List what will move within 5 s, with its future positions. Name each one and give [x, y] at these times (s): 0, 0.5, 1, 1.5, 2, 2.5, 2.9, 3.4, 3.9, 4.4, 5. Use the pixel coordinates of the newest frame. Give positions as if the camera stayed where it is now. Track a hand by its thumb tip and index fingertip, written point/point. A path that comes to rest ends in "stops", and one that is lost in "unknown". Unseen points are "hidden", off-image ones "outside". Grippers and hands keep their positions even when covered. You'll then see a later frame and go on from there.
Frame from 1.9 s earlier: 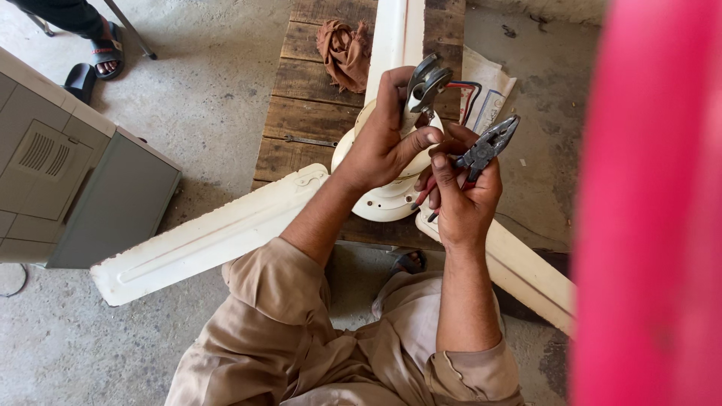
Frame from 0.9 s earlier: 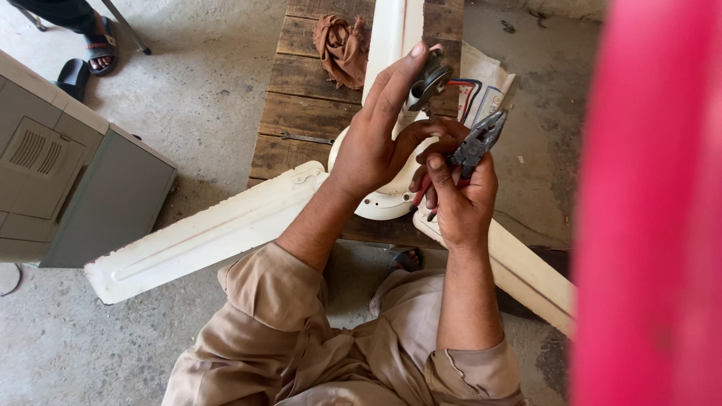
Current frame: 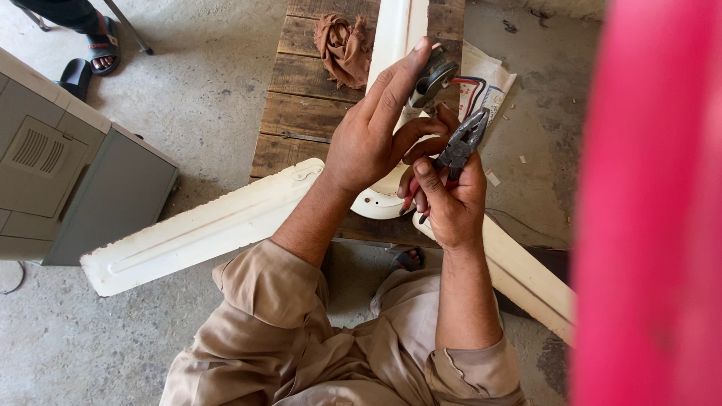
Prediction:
red-handled pliers: [456, 156] [448, 158] [440, 171] [425, 172] [427, 166] [431, 157] [432, 152] [442, 146] [443, 143] [449, 145] [439, 164]
white ceiling fan with downrod: [380, 166] [379, 166] [382, 166] [381, 164] [380, 167] [381, 166] [378, 164] [375, 164] [368, 165] [366, 165] [372, 168]
left hand: [438, 124]/[417, 56] [432, 122]/[414, 52] [422, 107]/[419, 61] [414, 105]/[416, 76] [410, 98]/[413, 72] [409, 100]/[413, 75] [413, 98]/[416, 69] [422, 99]/[419, 74] [419, 94]/[419, 76] [420, 95]/[424, 72] [422, 102]/[436, 81]
right hand: [423, 162]/[441, 112] [436, 164]/[427, 139] [431, 179]/[416, 148] [417, 178]/[402, 165] [420, 174]/[406, 163] [422, 166]/[408, 157] [416, 160]/[417, 168] [428, 163]/[442, 159] [445, 168]/[460, 149] [453, 171]/[472, 140] [454, 170]/[411, 184]

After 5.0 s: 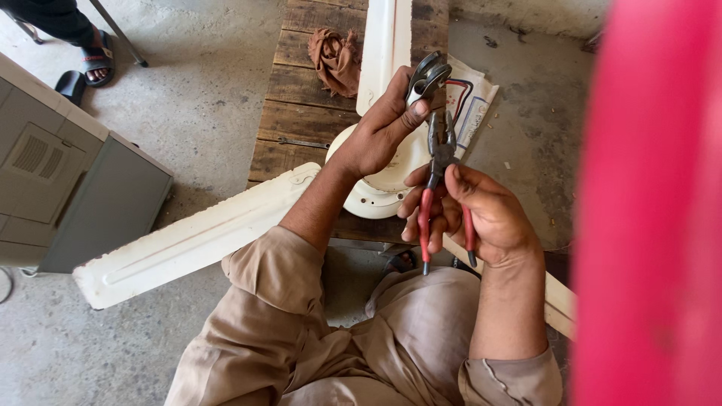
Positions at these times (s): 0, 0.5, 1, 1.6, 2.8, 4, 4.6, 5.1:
red-handled pliers: [442, 162] [444, 158] [443, 156] [444, 155] [440, 156] [430, 148] [440, 143] [443, 136]
left hand: [426, 104]/[438, 86] [422, 102]/[435, 80] [425, 104]/[440, 83] [424, 105]/[437, 85] [405, 85]/[418, 68] [405, 80]/[428, 78] [411, 72]/[418, 94] [417, 75]/[431, 84]
right hand: [457, 167]/[416, 182] [460, 160]/[423, 180] [460, 157]/[422, 178] [462, 158]/[416, 172] [440, 159]/[406, 158] [437, 150]/[399, 164] [432, 148]/[416, 155] [428, 144]/[425, 162]

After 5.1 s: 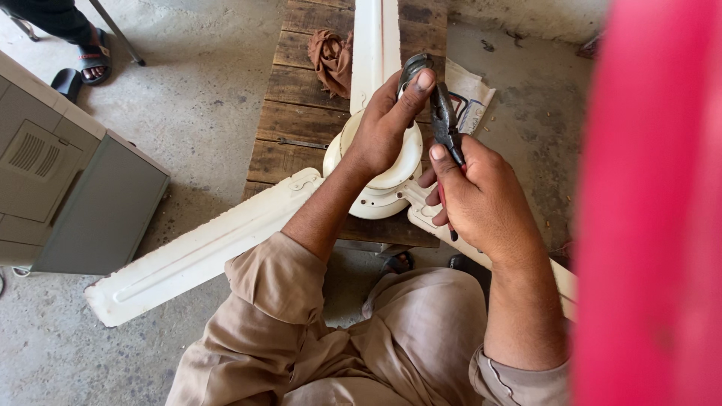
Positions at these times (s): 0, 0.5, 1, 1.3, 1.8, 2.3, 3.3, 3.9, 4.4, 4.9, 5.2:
red-handled pliers: [448, 139] [456, 134] [464, 133] [469, 132] [474, 134] [470, 135] [473, 104] [479, 91] [478, 130] [446, 128] [436, 127]
left hand: [423, 78]/[435, 88] [433, 80]/[442, 78] [443, 82]/[448, 76] [446, 83]/[450, 81] [441, 86]/[448, 87] [410, 54]/[412, 108] [393, 62]/[401, 111] [387, 58]/[389, 113] [386, 61]/[387, 115] [398, 62]/[402, 116] [402, 67]/[414, 116]
right hand: [433, 147]/[430, 165] [443, 145]/[451, 160] [457, 148]/[472, 152] [465, 154]/[482, 148] [467, 146]/[479, 144] [457, 139]/[437, 140] [458, 105]/[459, 87] [500, 100]/[499, 83] [436, 161]/[449, 124] [418, 154]/[450, 86] [419, 156]/[438, 88]

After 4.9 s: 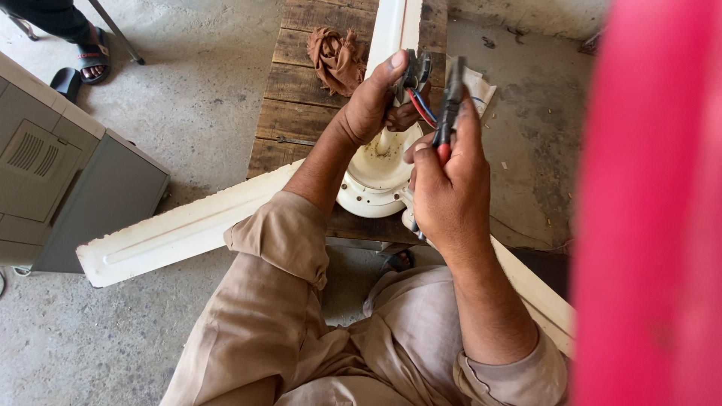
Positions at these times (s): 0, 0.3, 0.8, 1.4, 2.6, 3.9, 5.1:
red-handled pliers: [447, 118] [437, 117] [441, 121] [463, 139] [464, 135] [492, 84] [505, 60]
left hand: [400, 54]/[403, 109] [404, 59]/[415, 110] [413, 76]/[412, 110] [407, 56]/[418, 111] [425, 71]/[436, 116] [430, 77]/[436, 115] [437, 84]/[447, 118]
right hand: [419, 144]/[451, 78] [420, 146]/[439, 80] [427, 153]/[441, 82] [442, 172]/[474, 103] [451, 170]/[457, 98] [567, 96]/[520, 19] [531, 46]/[513, 29]

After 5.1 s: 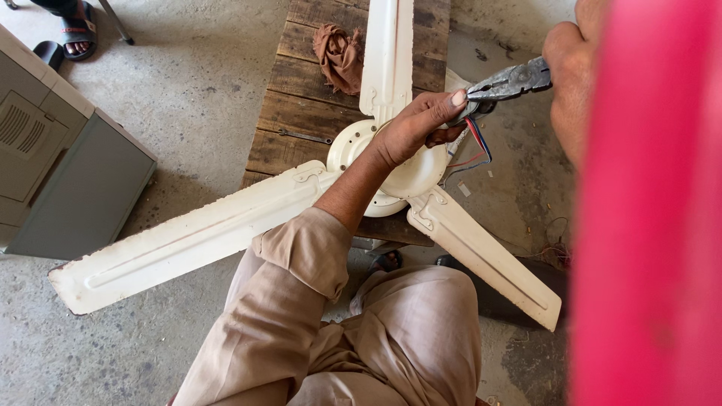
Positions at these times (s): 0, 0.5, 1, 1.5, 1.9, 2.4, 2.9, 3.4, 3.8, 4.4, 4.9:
red-handled pliers: [528, 78] [525, 64] [519, 66] [555, 210] [427, 250] [400, 253] [431, 215] [454, 188] [464, 174] [502, 111] [514, 80]
white ceiling fan with downrod: [381, 165] [382, 164] [384, 165] [386, 168] [388, 168] stops
left hand: [459, 95]/[462, 127] [458, 97]/[456, 129] [450, 98]/[452, 126] [445, 93]/[443, 129] [438, 85]/[439, 124] [428, 71]/[429, 118] [448, 87]/[453, 101] [450, 112]/[434, 76] [450, 112]/[447, 94] [443, 115]/[447, 91] [439, 110]/[444, 89]
right hand: [554, 66]/[540, 49] [533, 47]/[526, 47] [534, 58]/[535, 60] [521, 207]/[515, 197] [410, 269]/[408, 250] [384, 274]/[397, 247] [420, 247]/[411, 199] [434, 222]/[430, 176] [448, 202]/[445, 158] [464, 121]/[478, 110] [455, 99]/[486, 82]

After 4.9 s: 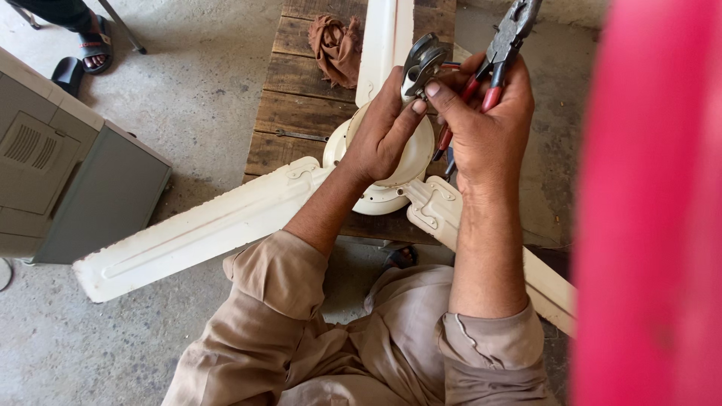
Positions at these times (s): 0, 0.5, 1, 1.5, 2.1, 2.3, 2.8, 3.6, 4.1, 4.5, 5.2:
red-handled pliers: [500, 59] [500, 63] [495, 75] [489, 80] [456, 143] [448, 146] [447, 147] [443, 150] [433, 151] [430, 154] [429, 171]
left hand: [420, 99]/[428, 74] [417, 100]/[427, 72] [419, 97]/[424, 70] [415, 98]/[424, 81] [410, 106]/[404, 67] [406, 107]/[400, 72] [411, 109]/[409, 71] [408, 108]/[407, 68] [411, 102]/[414, 64] [408, 103]/[416, 68] [405, 105]/[419, 73]
right hand: [437, 85]/[469, 64] [440, 89]/[473, 63] [442, 91]/[467, 77] [444, 91]/[461, 81] [439, 156]/[434, 161] [435, 160]/[432, 165] [434, 157]/[435, 149] [428, 160]/[432, 163] [417, 161]/[410, 182] [421, 164]/[413, 182] [421, 177]/[404, 167]

